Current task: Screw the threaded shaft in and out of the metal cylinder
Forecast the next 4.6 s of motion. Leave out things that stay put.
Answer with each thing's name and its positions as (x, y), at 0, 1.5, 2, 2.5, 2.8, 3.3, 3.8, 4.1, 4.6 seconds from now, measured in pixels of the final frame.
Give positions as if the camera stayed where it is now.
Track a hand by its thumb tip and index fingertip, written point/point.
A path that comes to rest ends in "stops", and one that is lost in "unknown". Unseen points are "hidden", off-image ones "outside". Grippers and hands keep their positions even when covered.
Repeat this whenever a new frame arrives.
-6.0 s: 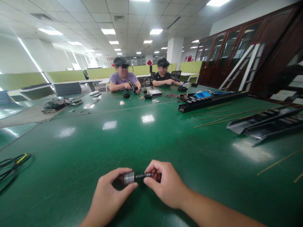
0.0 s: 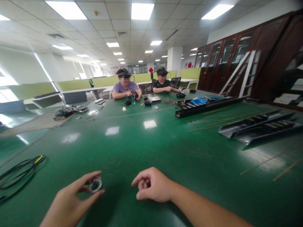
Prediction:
metal cylinder with threaded shaft: (95, 185) (136, 181) stops
left hand: (103, 194)/(99, 176) (133, 186)/(135, 178) stops
right hand: (136, 203)/(132, 188) (140, 187)/(136, 181) (140, 186)/(137, 182) (141, 187)/(138, 184) stops

